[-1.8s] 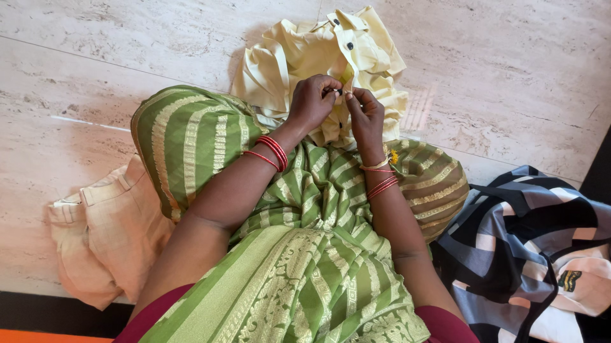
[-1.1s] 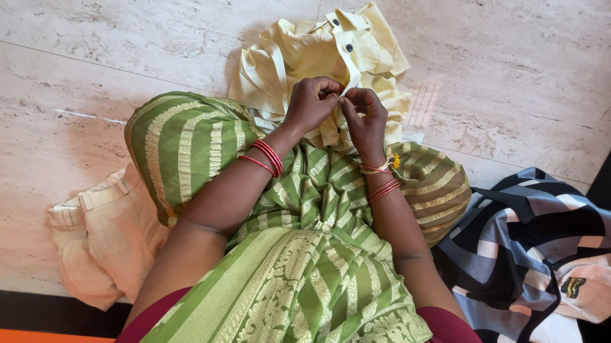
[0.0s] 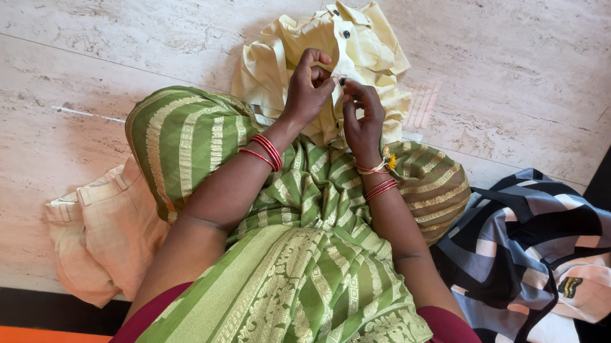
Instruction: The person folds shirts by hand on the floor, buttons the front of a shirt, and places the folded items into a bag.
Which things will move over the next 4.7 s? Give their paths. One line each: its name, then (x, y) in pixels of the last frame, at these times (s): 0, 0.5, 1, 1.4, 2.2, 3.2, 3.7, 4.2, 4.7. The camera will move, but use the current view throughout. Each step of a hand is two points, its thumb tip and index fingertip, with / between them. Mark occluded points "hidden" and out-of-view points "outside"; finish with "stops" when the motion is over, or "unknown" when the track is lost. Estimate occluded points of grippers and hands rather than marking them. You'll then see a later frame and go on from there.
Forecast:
pale yellow button-up shirt: (334, 61) (331, 65) (323, 68) (325, 63) stops
left hand: (335, 79)/(327, 66) (322, 54)/(326, 35) (314, 102)/(304, 102) (330, 93)/(322, 92) (340, 89)/(328, 96) (340, 87)/(330, 92) (339, 92)/(335, 92) (337, 94)/(336, 94) (339, 87)/(343, 84)
right hand: (346, 97)/(348, 86) (333, 102)/(342, 86) (330, 102)/(332, 87) (333, 96)/(336, 89) (351, 91)/(346, 89) (354, 94)/(345, 94) (344, 98)/(345, 93) (342, 96)/(350, 95) (341, 97)/(346, 92)

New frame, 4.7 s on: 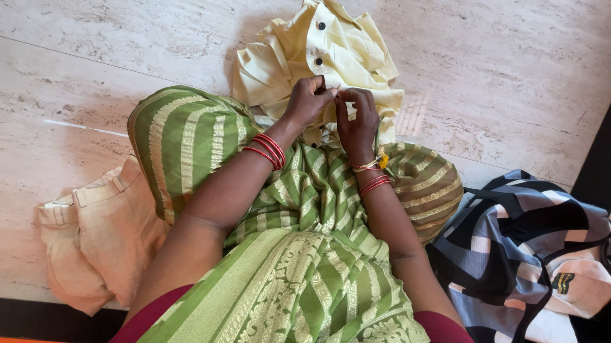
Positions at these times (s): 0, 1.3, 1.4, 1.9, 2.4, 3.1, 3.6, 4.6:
left hand: (336, 91)/(340, 88) (318, 85)/(304, 69) (320, 96)/(305, 83) (333, 96)/(327, 98) (334, 92)/(327, 96) (337, 95)/(327, 96) (336, 94)/(333, 94) (335, 93)/(338, 95)

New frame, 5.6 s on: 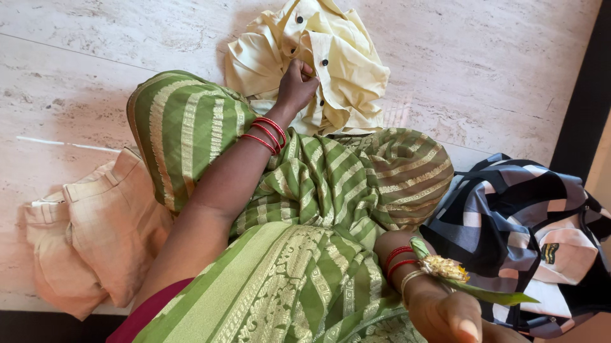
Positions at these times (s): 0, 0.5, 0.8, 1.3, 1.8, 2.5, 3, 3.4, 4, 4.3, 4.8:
pale yellow button-up shirt: (321, 65) (321, 63) (319, 67) (316, 68) (311, 68) (310, 67) (309, 62) stops
left hand: (317, 79)/(307, 73) (317, 79)/(306, 72) (315, 80)/(304, 74) (309, 89)/(299, 85) (320, 108)/(305, 104) (327, 93)/(319, 99) (328, 90)/(320, 96) (327, 91)/(319, 97) (327, 94)/(326, 98) (328, 94)/(327, 97) (327, 86)/(326, 94)
right hand: (444, 275)/(446, 223) (487, 342)/(484, 274) outside (386, 74)/(385, 53) (335, 109)/(338, 93) (335, 93)/(334, 95) (338, 92)/(333, 90) (347, 87)/(334, 90) (329, 97)/(332, 93) stops

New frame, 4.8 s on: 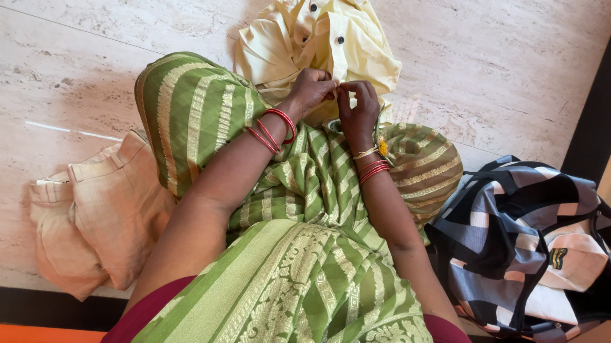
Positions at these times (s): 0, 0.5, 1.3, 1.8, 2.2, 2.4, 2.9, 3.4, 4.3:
pale yellow button-up shirt: (320, 53) (320, 52) (318, 54) (322, 59) (332, 55) (333, 51) (350, 24) (367, 20) (310, 8)
left hand: (339, 80)/(336, 88) (340, 80)/(337, 85) (340, 78)/(341, 81) outside (277, 45)/(265, 39) (279, 29)/(284, 34) unknown
right hand: (340, 87)/(345, 87) (343, 87)/(347, 86) (346, 87)/(347, 77) (319, 105)/(323, 93) (315, 117)/(347, 78) (329, 116)/(341, 92) (473, 79)/(481, 65) (499, 55)/(535, 39) (375, 71)/(395, 46)

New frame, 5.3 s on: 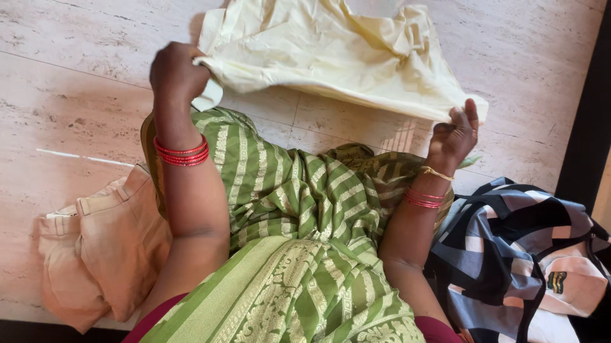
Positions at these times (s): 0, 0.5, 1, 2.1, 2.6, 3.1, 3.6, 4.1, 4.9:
pale yellow button-up shirt: (329, 57) (340, 53) (428, 4) (347, 54) (352, 56) (355, 55) (351, 49) (346, 49) (336, 49)
left hand: (206, 68)/(205, 60) outside unknown
right hand: (457, 108)/(472, 99) (475, 45)/(484, 29) (490, 59)/(502, 44) (438, 86)/(450, 84) (348, 95)/(355, 85) (345, 108)/(350, 101) (342, 108)/(348, 100) (341, 106)/(346, 99) (349, 104)/(355, 94)

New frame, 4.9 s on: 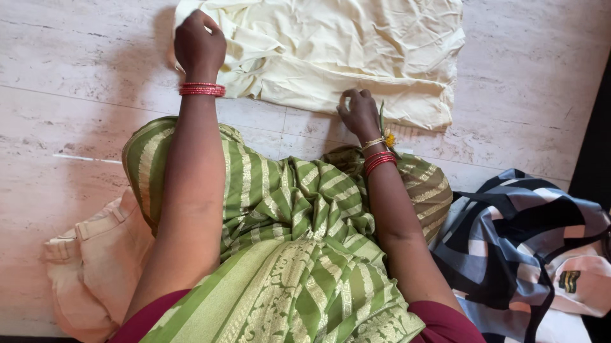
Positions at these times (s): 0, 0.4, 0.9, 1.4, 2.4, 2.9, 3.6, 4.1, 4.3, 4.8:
left hand: (215, 30)/(208, 25) (272, 57)/(267, 43) (245, 72)/(233, 50) (244, 65)/(231, 58) (238, 59)/(237, 66) (237, 73)/(230, 77) (290, 81)/(284, 66) (293, 102)/(277, 74) (283, 101)/(272, 77) (209, 52)/(201, 55)
right hand: (344, 107)/(350, 97) (361, 108)/(371, 95) (342, 107)/(346, 98) (309, 76)/(313, 75) (316, 70)/(318, 66) (330, 105)/(324, 96) (312, 81)/(308, 72) (322, 62)/(323, 59) (341, 64)/(344, 51) (287, 116)/(292, 89)

